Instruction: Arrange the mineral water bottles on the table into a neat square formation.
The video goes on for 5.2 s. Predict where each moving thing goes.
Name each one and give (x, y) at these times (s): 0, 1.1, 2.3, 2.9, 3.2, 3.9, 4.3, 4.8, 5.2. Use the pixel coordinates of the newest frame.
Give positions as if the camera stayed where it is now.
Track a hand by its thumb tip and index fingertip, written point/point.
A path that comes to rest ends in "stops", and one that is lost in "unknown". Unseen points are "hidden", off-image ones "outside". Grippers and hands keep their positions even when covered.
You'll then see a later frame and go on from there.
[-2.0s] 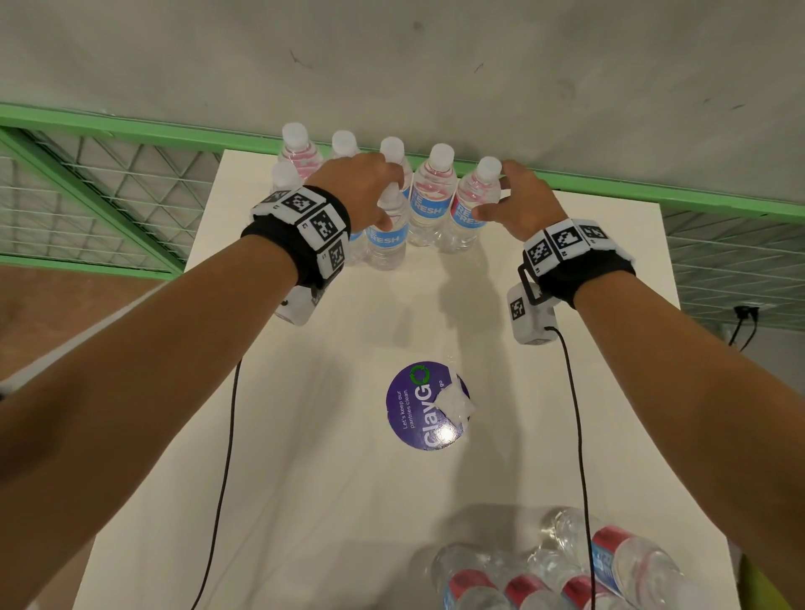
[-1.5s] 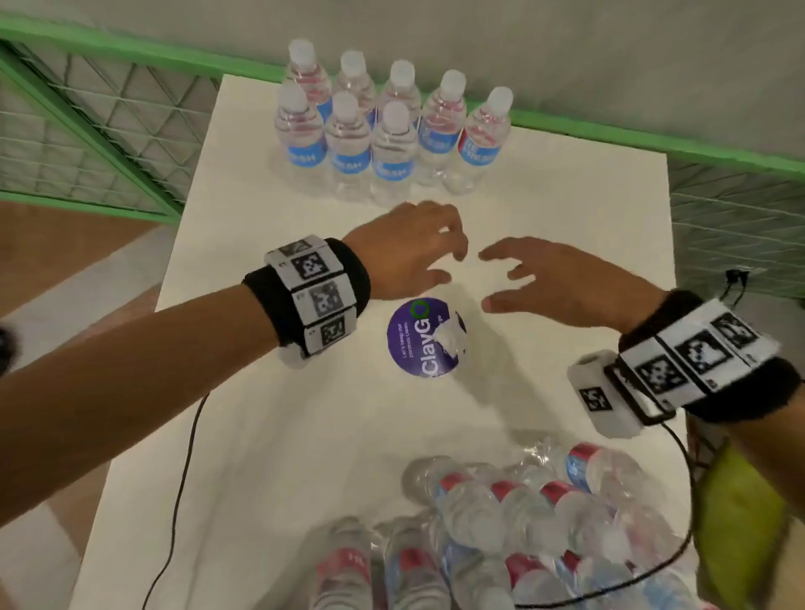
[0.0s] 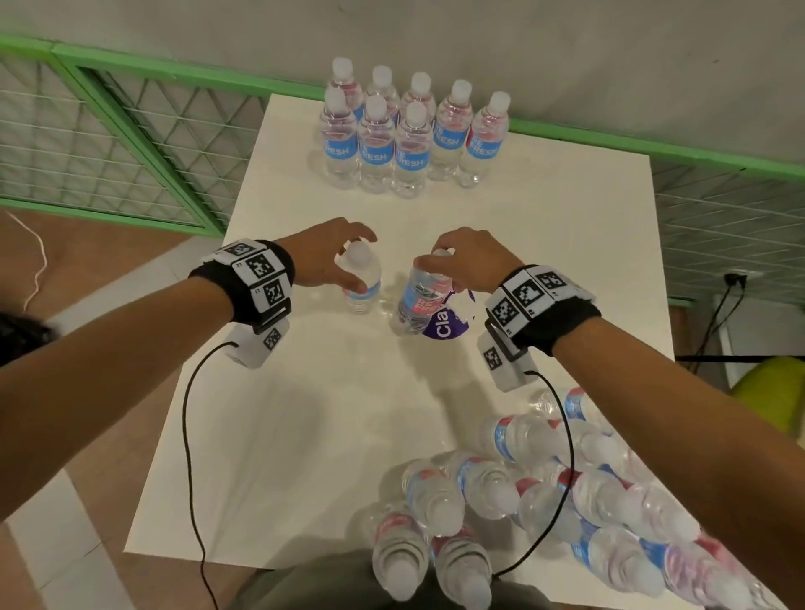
clear water bottle with blue and red label: (361, 278) (384, 240) (453, 165) stops
clear water bottle with blue and red label: (425, 293) (433, 247) (524, 157) (519, 147) (519, 147) (508, 157) (508, 157) (516, 149) (516, 143)
left hand: (367, 289)/(375, 244) (389, 248)/(396, 214) (457, 164)/(468, 129) (451, 161)/(466, 126) (450, 159)/(468, 123) (454, 157)/(467, 120) stops
right hand: (417, 260)/(435, 267) (438, 262)/(434, 222) (531, 166)/(544, 130) (527, 156)/(540, 119) (528, 155)/(540, 120) (488, 152)/(497, 104) (491, 144)/(496, 103) (520, 160)/(526, 117) (526, 156)/(523, 123)

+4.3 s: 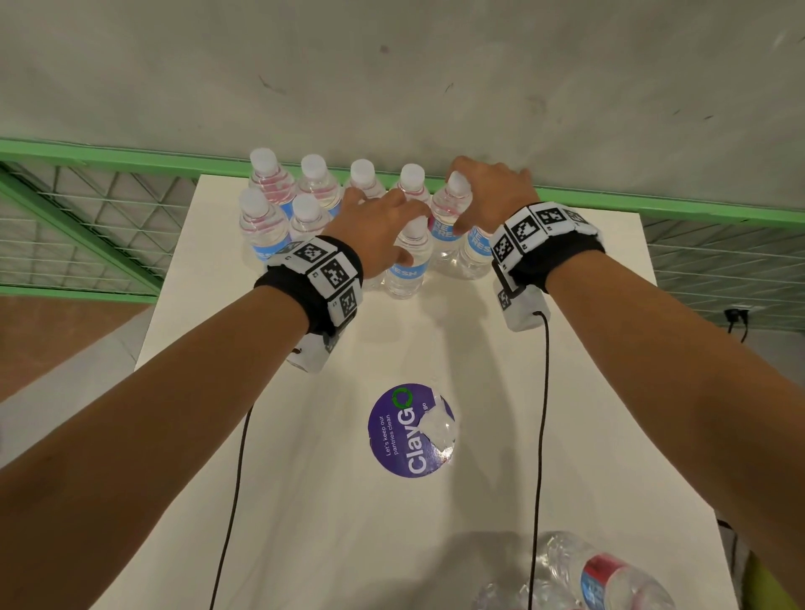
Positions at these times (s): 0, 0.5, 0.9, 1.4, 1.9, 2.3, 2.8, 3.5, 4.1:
clear water bottle with blue and red label: (477, 245) (485, 236) (485, 228) (493, 221) stops
clear water bottle with blue and red label: outside outside outside outside outside outside outside (279, 374) (291, 348)
clear water bottle with blue and red label: outside outside outside outside outside outside outside (382, 356) (389, 354)
left hand: (411, 255)/(426, 209) (414, 254)/(427, 208) (412, 254)/(426, 207) (408, 254)/(421, 190) (323, 389)/(334, 375) outside outside (270, 396)/(270, 360) (279, 378)/(282, 330)
right hand: (455, 233)/(456, 183) (492, 252)/(494, 197) (499, 245)/(492, 204) (501, 248)/(519, 169) (524, 508)/(512, 443) outside outside (384, 366)/(371, 325) (390, 371)/(384, 323)

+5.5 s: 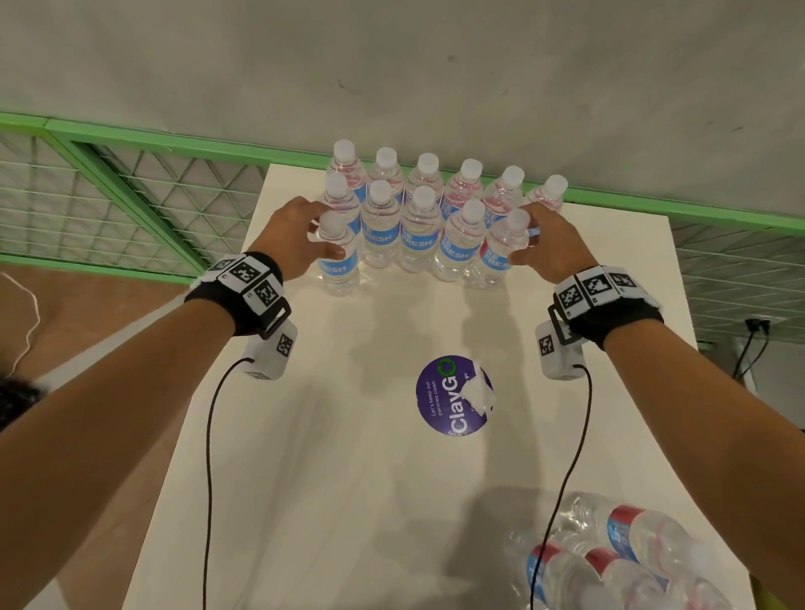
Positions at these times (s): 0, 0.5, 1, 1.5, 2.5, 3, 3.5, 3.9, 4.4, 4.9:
clear water bottle with blue and red label: (499, 249) (500, 249) (501, 244) (497, 243) (486, 260) (498, 244) stops
clear water bottle with blue and red label: outside outside outside outside outside outside outside outside (394, 522) (379, 373)
clear water bottle with blue and red label: (560, 576) (560, 576) (560, 576) (560, 576) (560, 576) (560, 576) (560, 576) (562, 582) (546, 565) (473, 372)
left hand: (345, 253)/(332, 217) (348, 253)/(334, 218) (349, 253)/(334, 219) (348, 254)/(333, 218) (346, 254)/(333, 217) (337, 260)/(325, 219) (342, 266)/(317, 215) (443, 594)/outside unknown
right hand: (507, 260)/(515, 219) (504, 254)/(516, 218) (507, 250)/(516, 214) (485, 248)/(510, 183) (466, 256)/(481, 190) (510, 247)/(511, 203) (522, 288)/(531, 248) outside/(537, 569) outside/(535, 560) (473, 383)/(485, 353)

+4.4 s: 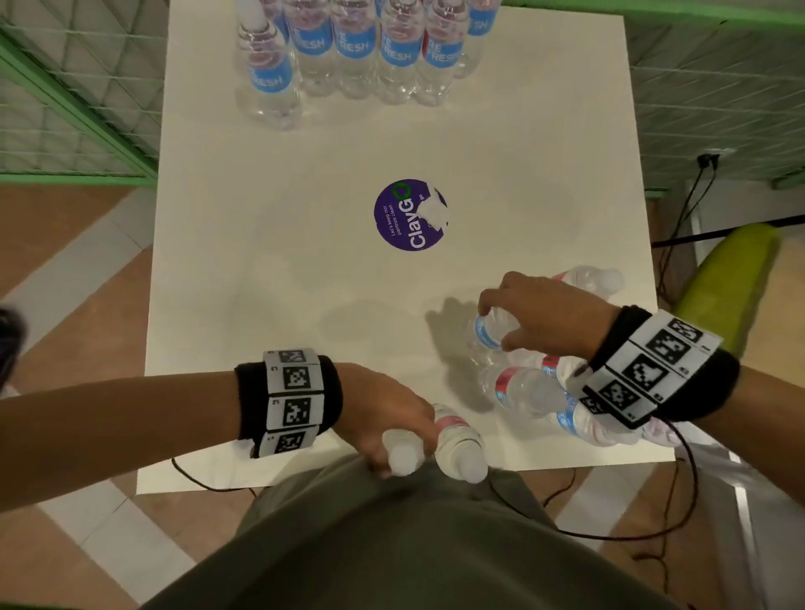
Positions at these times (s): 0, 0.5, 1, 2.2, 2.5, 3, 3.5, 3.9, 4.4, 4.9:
clear water bottle with blue and red label: (368, 324) (335, 192) (301, 151) (323, 105) (326, 96) (322, 83) (321, 77) (321, 74) stops
clear water bottle with blue and red label: (496, 330) (422, 173) (401, 128) (478, 93) (484, 81) (484, 56) (482, 48) stops
right hand: (502, 347)/(482, 312) (416, 161)/(428, 137) (392, 116)/(400, 89) (476, 102)/(483, 55) (488, 85)/(500, 38) (490, 53)/(507, 12) (490, 44)/(506, 2) (490, 45)/(506, 3) (507, 54)/(534, 8) (575, 290)/(578, 264)

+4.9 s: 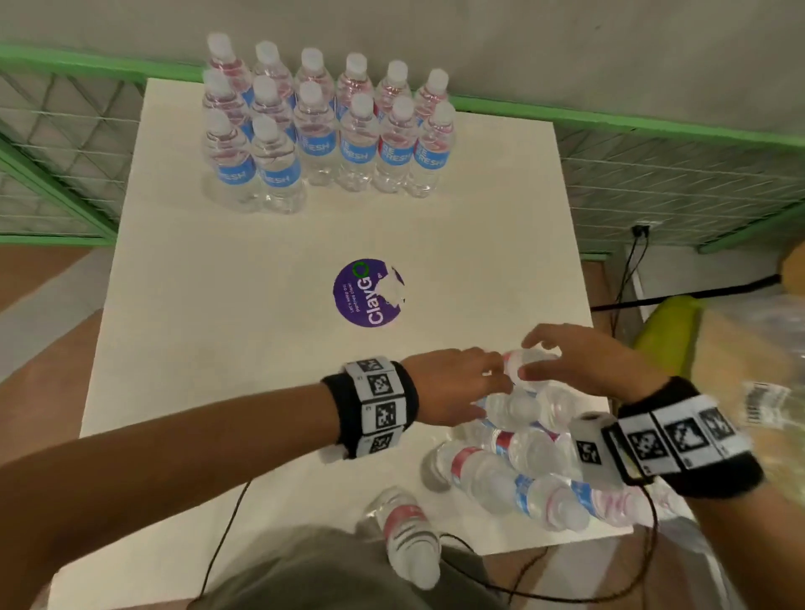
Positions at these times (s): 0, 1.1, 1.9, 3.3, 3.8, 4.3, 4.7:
clear water bottle with blue and red label: (502, 409) (226, 231) (243, 217) (243, 205) (245, 206) (229, 186) (229, 186)
clear water bottle with blue and red label: (523, 366) (327, 223) (323, 189) (315, 167) stops
left hand: (476, 405)/(498, 378) (186, 208)/(205, 192) (238, 217)/(229, 173) (241, 200)/(219, 158) (241, 198)/(215, 158) (304, 229)/(298, 194) (391, 570)/(452, 549)
right hand: (515, 373)/(518, 346) (324, 200)/(319, 186) (327, 194)/(330, 156) (321, 167)/(322, 132) (322, 170)/(323, 133) (400, 265)/(392, 230) (494, 535)/(456, 474)

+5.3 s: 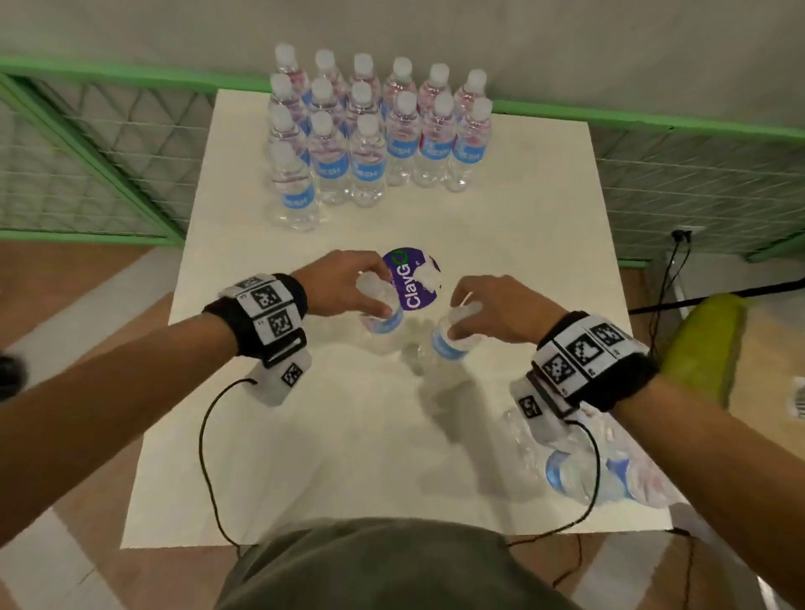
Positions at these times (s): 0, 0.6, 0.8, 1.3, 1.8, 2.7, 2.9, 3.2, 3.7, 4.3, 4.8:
clear water bottle with blue and red label: (380, 304) (330, 220) (332, 219) (334, 196) (335, 187) (340, 190) (341, 191) (341, 191) (341, 191) hidden hidden
clear water bottle with blue and red label: (454, 332) (382, 229) (383, 228) (409, 190) (404, 169) stops
clear water bottle with blue and red label: (555, 429) (555, 429) (555, 429) (555, 429) (555, 429) (555, 429) (555, 429) (555, 429) (521, 389) (368, 212) (371, 216)
clear water bottle with blue and red label: (575, 395) (575, 395) (575, 395) (575, 395) (575, 395) (575, 395) (575, 395) (575, 395) (569, 380) (453, 209) (437, 201)
left hand: (395, 322)/(392, 292) (344, 238)/(337, 194) (338, 238)/(336, 196) (334, 203)/(338, 166) (333, 192)/(337, 154) (352, 204)/(362, 156) (431, 257)/(448, 226) (549, 436)/(580, 403) (541, 398)/(552, 372) (384, 207)/(390, 181) (379, 216)/(391, 186)
right hand: (452, 343)/(456, 317) (380, 236)/(379, 193) (384, 236)/(383, 197) (408, 198)/(412, 156) (410, 176)/(414, 137) (434, 184)/(448, 147) (500, 221)/(505, 193) (601, 373)/(600, 339) (578, 382)/(578, 356) (455, 199)/(460, 187) (435, 207)/(442, 171)

